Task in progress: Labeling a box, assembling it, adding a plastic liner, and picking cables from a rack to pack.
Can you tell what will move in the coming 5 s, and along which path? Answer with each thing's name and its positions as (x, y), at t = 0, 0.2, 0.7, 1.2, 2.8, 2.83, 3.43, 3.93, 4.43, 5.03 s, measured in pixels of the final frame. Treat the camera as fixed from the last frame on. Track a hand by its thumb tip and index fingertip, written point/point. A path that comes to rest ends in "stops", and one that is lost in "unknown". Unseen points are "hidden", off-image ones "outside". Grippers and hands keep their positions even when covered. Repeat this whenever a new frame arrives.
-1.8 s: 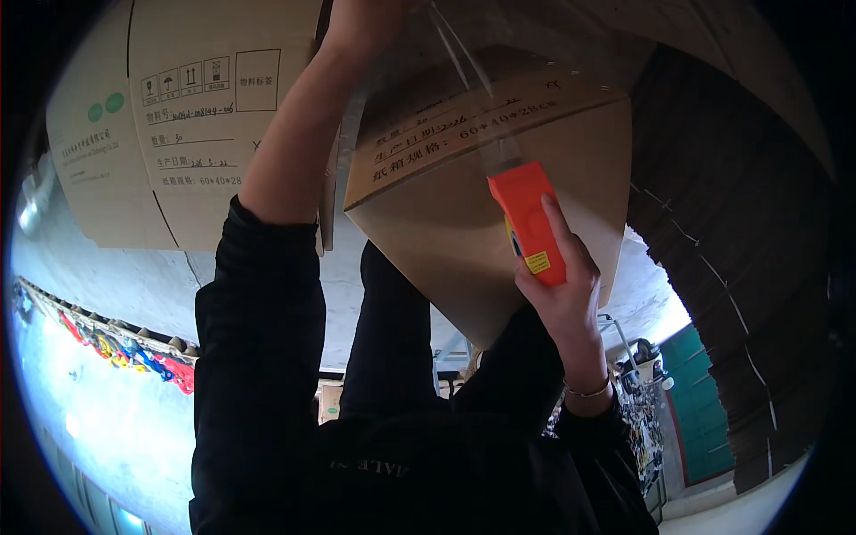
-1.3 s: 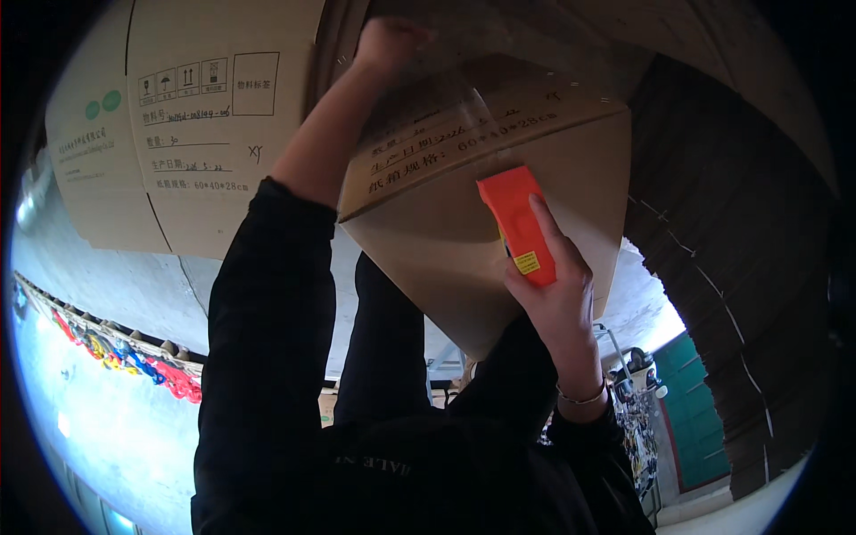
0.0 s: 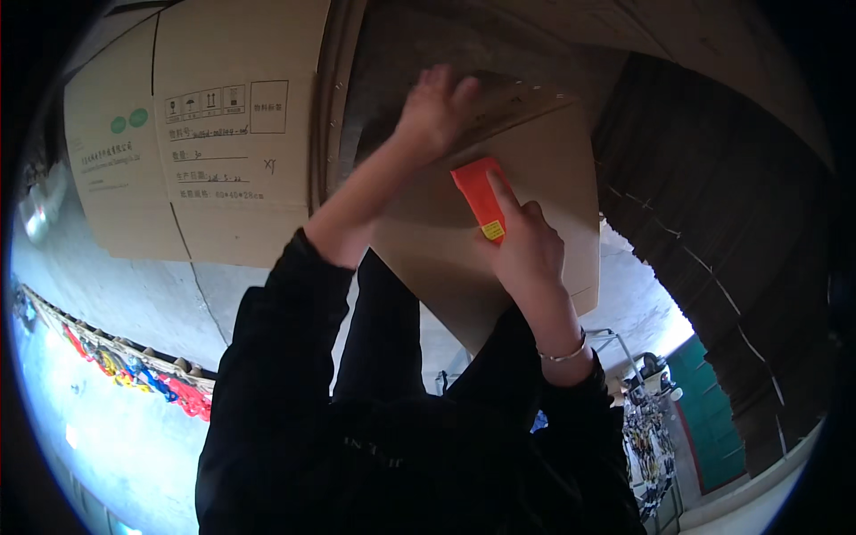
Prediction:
brown cardboard box: (484, 207) (499, 229) (499, 233) (497, 286) (525, 341) (526, 344) (533, 325) (577, 387) (577, 368) (577, 350)
orange tape dispenser: (484, 199) (489, 195) (482, 193) (490, 212) (514, 268) (514, 267) (513, 262) (522, 297) stops
left hand: (476, 91)/(440, 73) (505, 100)/(490, 116) (488, 99)/(474, 89) (519, 124)/(503, 102) (527, 120)/(497, 86) (528, 118)/(496, 83) (544, 192)/(534, 143) (545, 185)/(532, 131) unknown
right hand: (483, 238)/(497, 172) (483, 234)/(496, 169) (482, 228)/(495, 167) (485, 244)/(499, 189) (511, 294)/(522, 247) (510, 293)/(521, 246) (509, 289)/(520, 242) (516, 319)/(529, 281) (517, 330)/(530, 293) (516, 325)/(529, 288)

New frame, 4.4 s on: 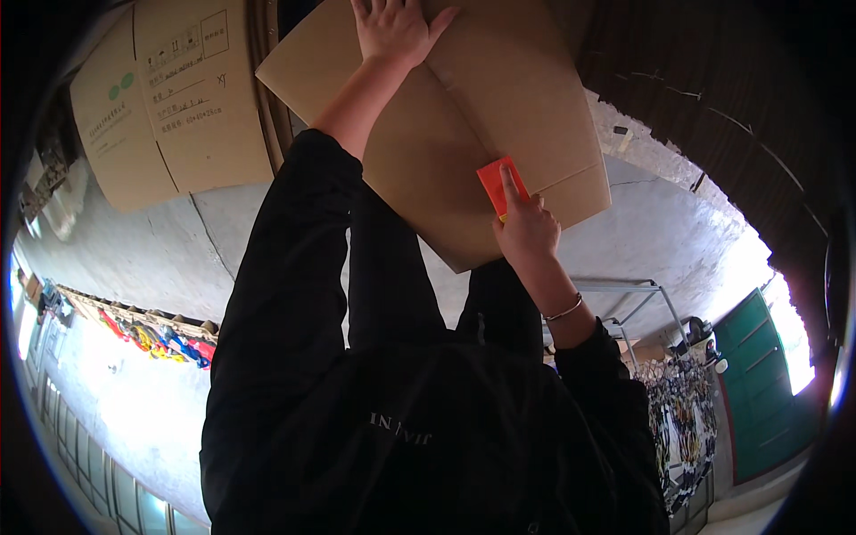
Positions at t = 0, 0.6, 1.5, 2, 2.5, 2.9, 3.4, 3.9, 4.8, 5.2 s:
orange tape dispenser: (503, 189) (502, 180) (523, 242) (524, 236) (516, 227) (524, 238) (526, 251) (526, 241) (504, 206) (504, 205)
right hand: (500, 221)/(509, 167) (498, 212)/(508, 161) (519, 268)/(534, 224) (519, 262)/(533, 222) (511, 250)/(522, 212) (521, 262)/(533, 226) (521, 271)/(536, 240) (520, 258)/(536, 231) (492, 218)/(504, 200) (496, 216)/(504, 199)

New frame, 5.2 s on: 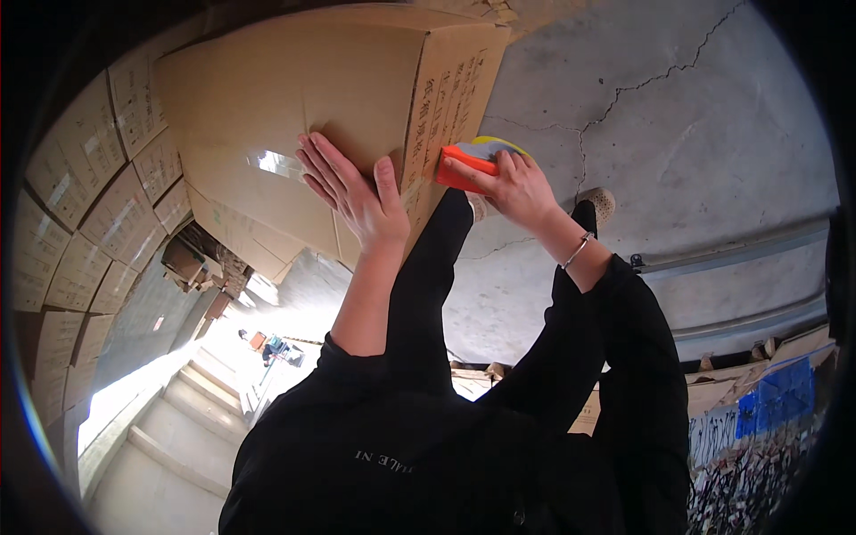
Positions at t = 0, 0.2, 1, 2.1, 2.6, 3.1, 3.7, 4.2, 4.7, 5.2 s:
brown cardboard box: hidden hidden (291, 101) (291, 101) (291, 101) (291, 101) (291, 101) (293, 98) (300, 76) (253, 111)
orange tape dispenser: (479, 165) (491, 154) (540, 157) hidden hidden hidden hidden hidden hidden hidden
right hand: (490, 183)/(453, 160) (504, 173)/(469, 148) (519, 149)/(514, 121) unknown

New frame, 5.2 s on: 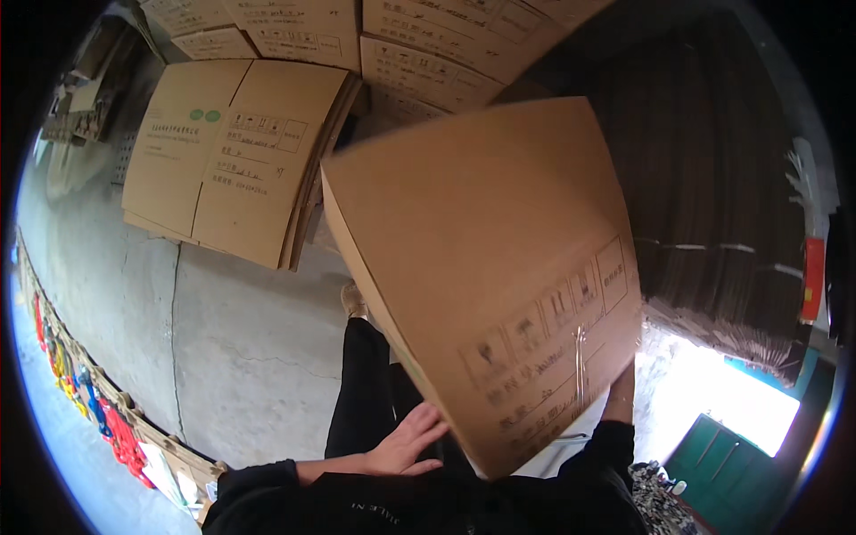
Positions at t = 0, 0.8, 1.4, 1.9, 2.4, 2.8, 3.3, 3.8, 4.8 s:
brown cardboard box: (488, 274) (463, 290) (419, 223) (415, 211) stops
left hand: (441, 459)/(444, 412) (379, 256)/(355, 231) (320, 208)/(311, 194) (286, 463)/(289, 463) (305, 465)/(308, 462) (212, 483)/(213, 482) (207, 457)/(214, 456) (154, 466)/(159, 470) (138, 451)/(141, 448)
right hand: (618, 330)/(607, 323) (513, 371)/(526, 374) (515, 320)/(531, 314) (382, 308)/(383, 307) (259, 266)/(260, 263) (197, 402)/(196, 397) (94, 423)/(96, 424) (141, 430)/(141, 429) (144, 502)/(140, 497)

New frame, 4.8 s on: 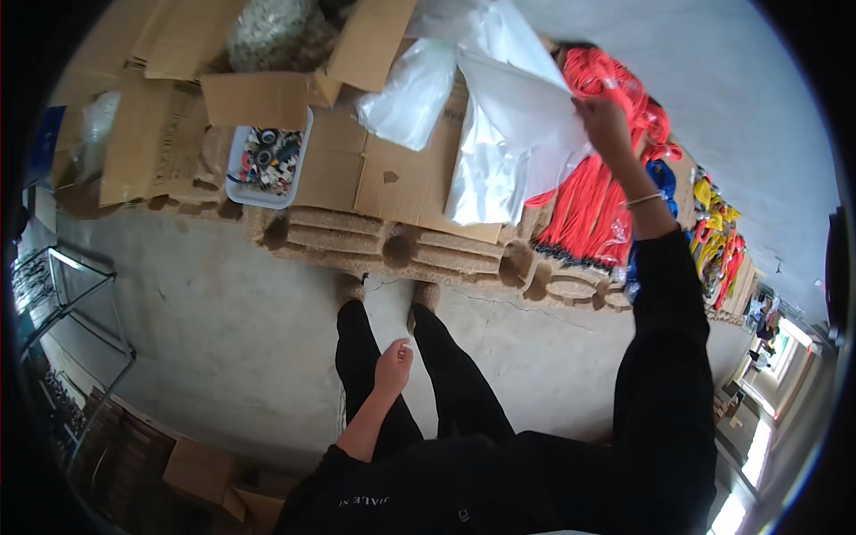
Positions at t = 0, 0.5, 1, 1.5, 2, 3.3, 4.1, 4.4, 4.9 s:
large clear plastic bag: (515, 100) hidden (808, 237) (750, 192) (447, 57) (245, 524) outside outside outside
left hand: (409, 350)/(407, 341) (607, 216)/(520, 133) unknown

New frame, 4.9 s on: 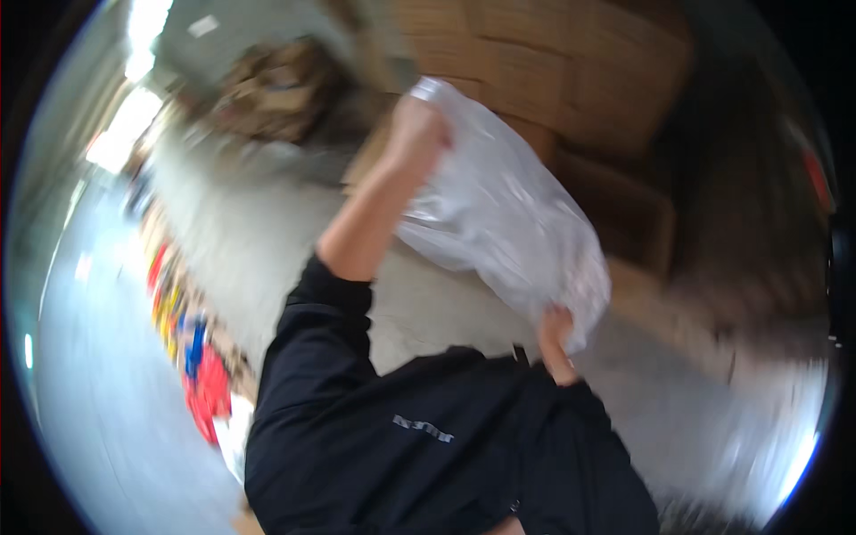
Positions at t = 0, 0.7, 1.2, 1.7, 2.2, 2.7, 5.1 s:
large clear plastic bag: (508, 207) (448, 240) (432, 288) (445, 270) (419, 310) (479, 291) (677, 221)
left hand: (438, 118)/(444, 121) (231, 252)/(213, 251) (236, 238)/(231, 255) (231, 269)/(241, 277) (244, 354)/(247, 362) (282, 331)/(283, 342) (584, 190)/(582, 188)
right hand: (541, 309)/(548, 307) (486, 301)/(470, 266) (585, 263)/(578, 260) (617, 287)/(612, 301) (534, 155)/(531, 160) (632, 349)/(634, 340) (707, 277)/(706, 269)

